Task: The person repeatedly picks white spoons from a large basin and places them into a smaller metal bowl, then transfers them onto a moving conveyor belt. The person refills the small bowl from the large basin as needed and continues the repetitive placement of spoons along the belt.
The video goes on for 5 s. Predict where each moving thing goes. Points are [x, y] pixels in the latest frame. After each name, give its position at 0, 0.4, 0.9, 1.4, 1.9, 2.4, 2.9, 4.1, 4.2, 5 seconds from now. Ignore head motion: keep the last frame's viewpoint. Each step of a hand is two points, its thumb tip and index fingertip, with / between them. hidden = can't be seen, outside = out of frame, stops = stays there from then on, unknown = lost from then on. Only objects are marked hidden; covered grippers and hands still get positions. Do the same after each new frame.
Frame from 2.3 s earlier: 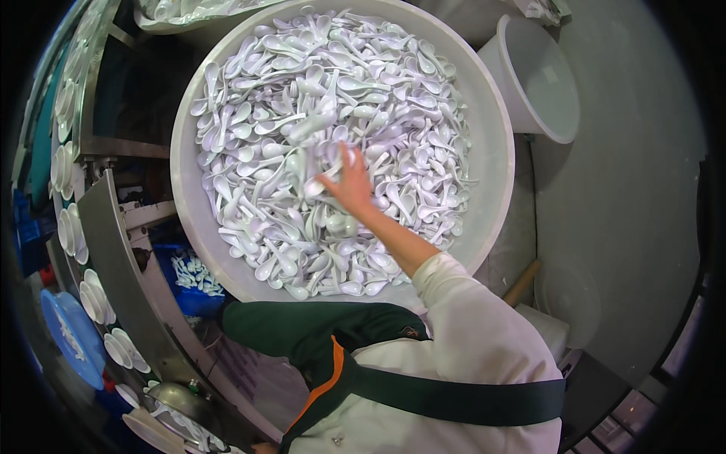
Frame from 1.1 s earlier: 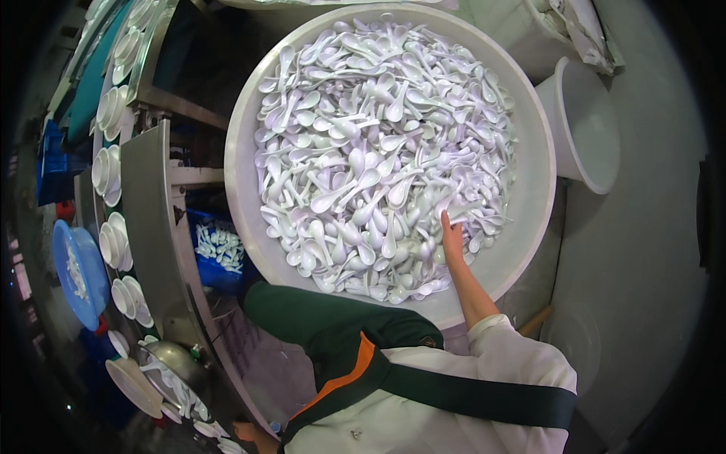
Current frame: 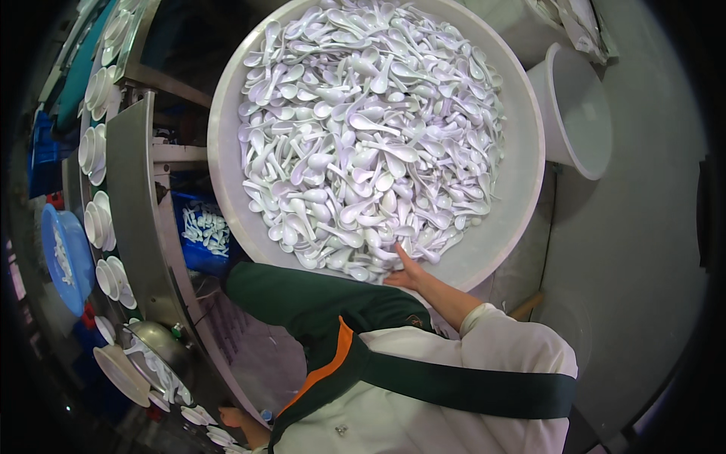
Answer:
handful of white spoons: [380, 257] [355, 216] [342, 100] hidden hidden hidden hidden hidden hidden hidden
left hand: [217, 407]/[226, 410] [214, 405]/[222, 410] [218, 406]/[225, 412] [221, 407]/[226, 410] [223, 401]/[226, 402] [226, 405]/[230, 404] [233, 404]/[237, 405] [234, 408]/[239, 411] [237, 409]/[242, 412] [239, 405]/[243, 407]
right hand: [397, 243]/[386, 260] [379, 206]/[354, 211] [367, 105]/[346, 108] [369, 210]/[372, 211] [348, 223]/[334, 235] [364, 142]/[335, 144] [346, 110]/[362, 93] [344, 99]/[350, 76] [345, 101]/[349, 77] [339, 67]/[352, 49]

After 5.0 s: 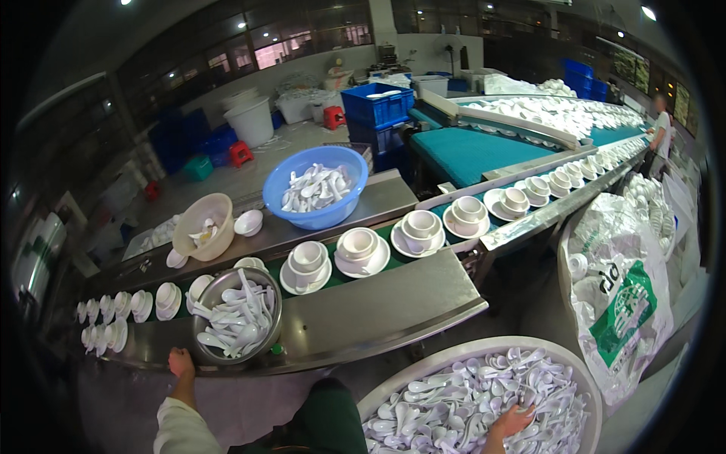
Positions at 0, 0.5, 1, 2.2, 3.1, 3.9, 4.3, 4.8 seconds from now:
left hand: [183, 349]/[182, 353] [191, 344]/[188, 348] [193, 344]/[192, 347] [219, 356]/[208, 352] [286, 377]/[278, 354] [280, 362]/[281, 355] stops
right hand: [519, 406]/[535, 406] [513, 407]/[525, 400] [498, 413]/[506, 404] [509, 407]/[526, 407] [520, 403]/[535, 403] [511, 408]/[527, 408] stops

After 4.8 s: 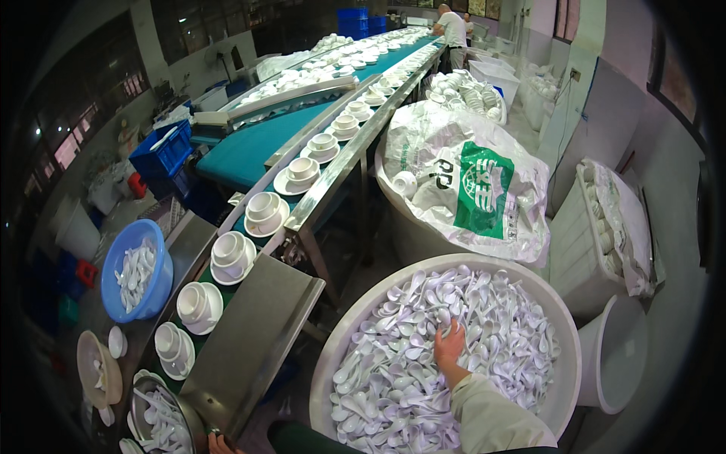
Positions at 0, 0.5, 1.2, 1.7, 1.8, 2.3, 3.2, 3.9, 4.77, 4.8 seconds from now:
small metal bowl of white spoons: [166, 419] [166, 419] [166, 419] [166, 419] [166, 419] [166, 419] [166, 419] [166, 419] [194, 442] [197, 446]
white soup spoon: hidden hidden hidden hidden hidden hidden hidden hidden [141, 331] [157, 327]
right hand: [439, 331]/[454, 320] [438, 330]/[453, 319] [439, 331]/[454, 320] [440, 330]/[455, 320] [440, 330]/[455, 319] [439, 331]/[454, 319] [441, 329]/[456, 319] [442, 325]/[457, 310] [149, 351]/[154, 343] [158, 339]/[164, 329]

